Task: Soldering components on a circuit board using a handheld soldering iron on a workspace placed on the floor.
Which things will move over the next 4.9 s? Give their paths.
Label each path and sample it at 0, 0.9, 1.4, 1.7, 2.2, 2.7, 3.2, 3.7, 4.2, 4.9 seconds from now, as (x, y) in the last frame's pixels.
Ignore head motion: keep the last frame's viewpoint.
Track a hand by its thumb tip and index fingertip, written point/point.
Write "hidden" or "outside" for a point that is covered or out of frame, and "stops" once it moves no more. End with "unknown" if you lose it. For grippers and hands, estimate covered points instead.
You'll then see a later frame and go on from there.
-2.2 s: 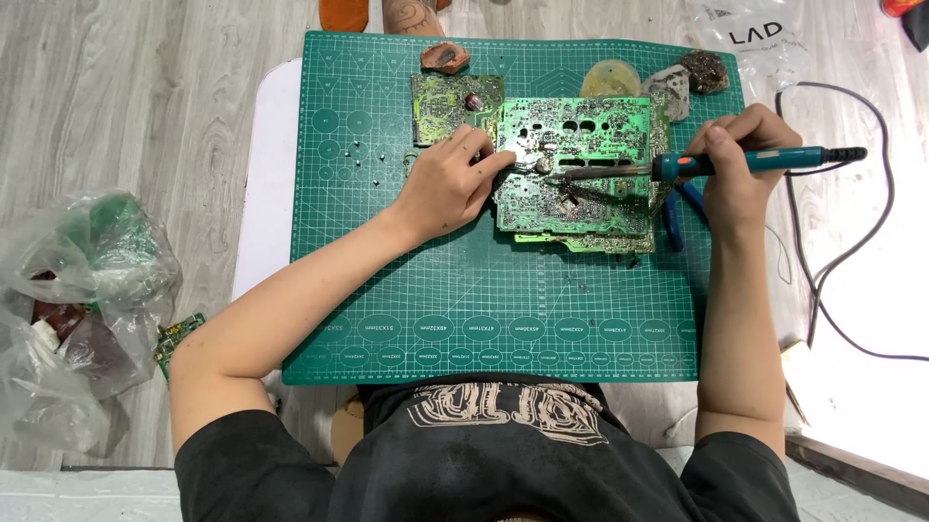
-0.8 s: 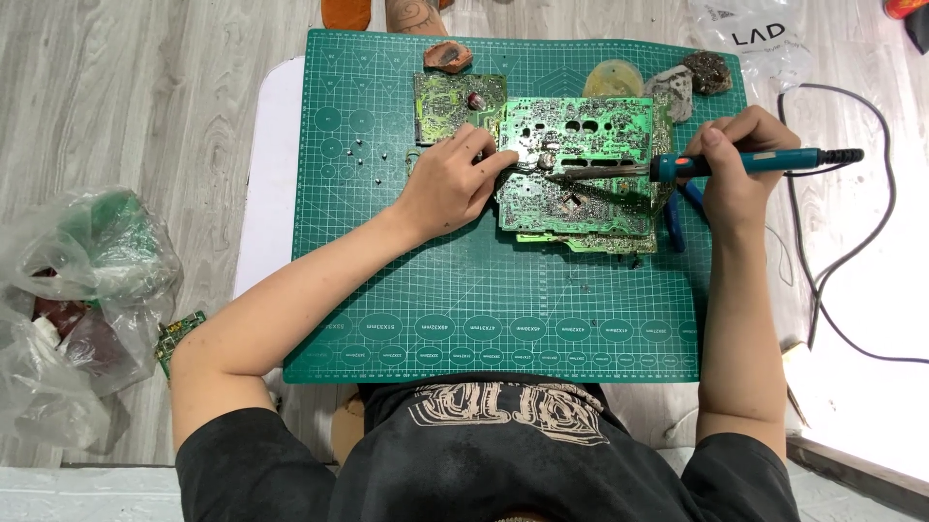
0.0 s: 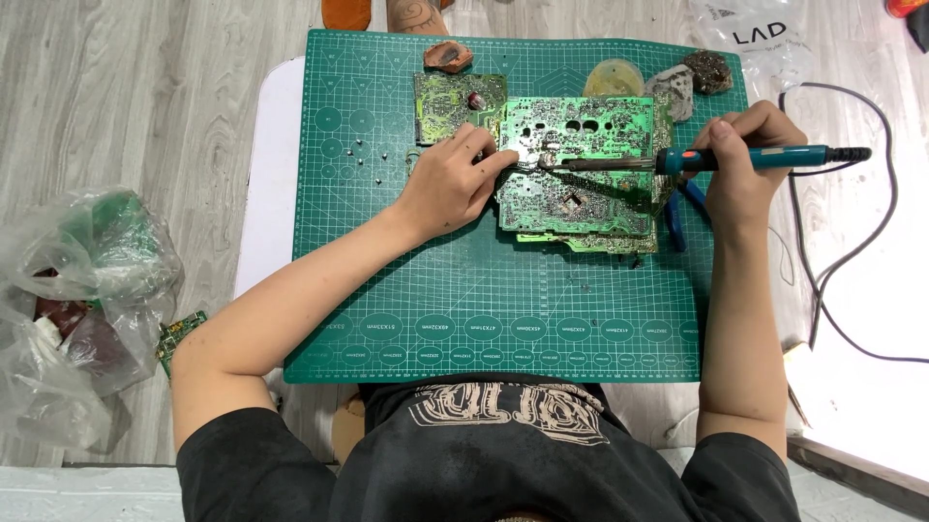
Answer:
right hand: (716, 125)/(729, 142) (709, 129)/(722, 149) (711, 129)/(724, 149) (711, 129)/(723, 147) (712, 128)/(727, 147) (718, 126)/(732, 144) (715, 130)/(728, 150) (713, 128)/(729, 150) (705, 131)/(721, 148) (699, 138)/(721, 125)

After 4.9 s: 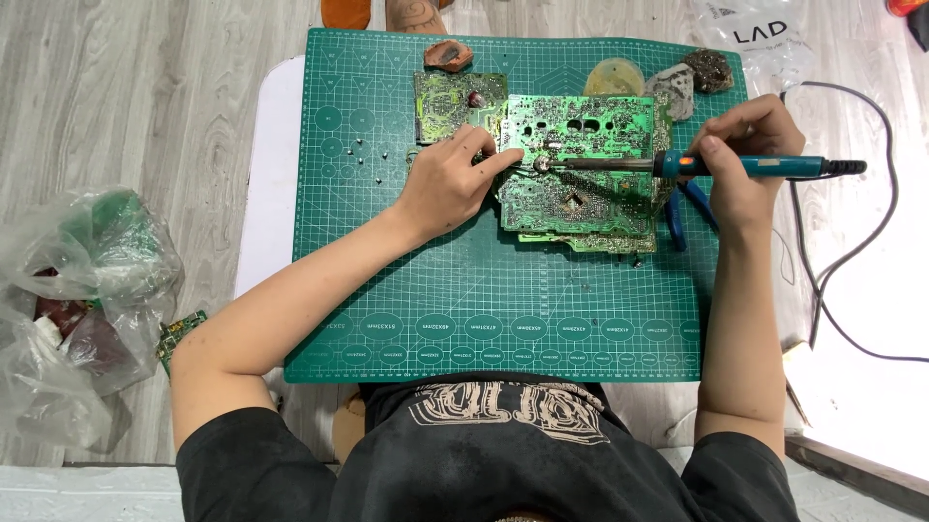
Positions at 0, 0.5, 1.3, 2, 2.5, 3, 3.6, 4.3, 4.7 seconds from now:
right hand: (700, 136)/(722, 123) (690, 150)/(700, 136) (678, 170)/(696, 131) (688, 169)/(692, 146) (689, 162)/(696, 157) (693, 150)/(705, 155) (702, 143)/(713, 149) stops

